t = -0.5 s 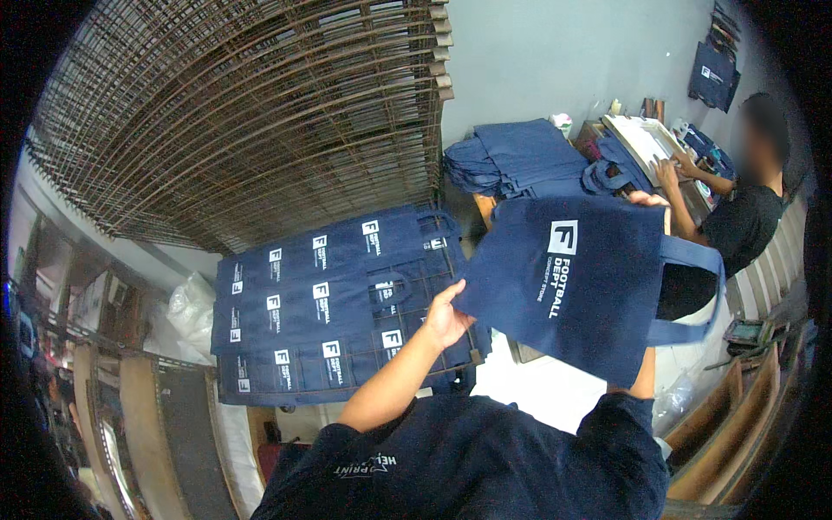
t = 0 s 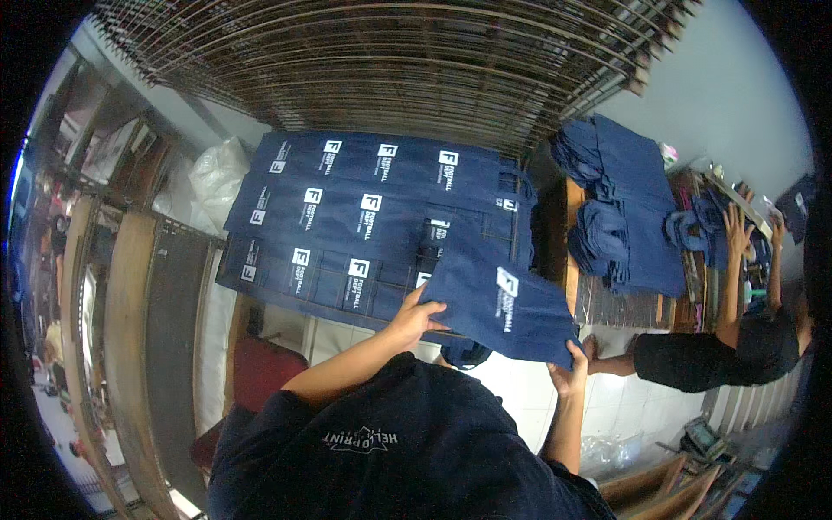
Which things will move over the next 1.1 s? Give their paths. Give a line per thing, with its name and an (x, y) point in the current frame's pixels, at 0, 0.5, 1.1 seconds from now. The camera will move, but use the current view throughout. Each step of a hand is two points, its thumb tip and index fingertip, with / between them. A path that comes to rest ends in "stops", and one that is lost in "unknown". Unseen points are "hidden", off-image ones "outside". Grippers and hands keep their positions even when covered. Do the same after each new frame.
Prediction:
navy tote bag with white logo: (503, 304) (456, 230) (448, 238)
left hand: (446, 305)/(444, 281) (391, 250)/(391, 235) (389, 258)/(381, 251)
right hand: (573, 341)/(566, 330) (545, 241)/(544, 235) (524, 255)/(530, 252)

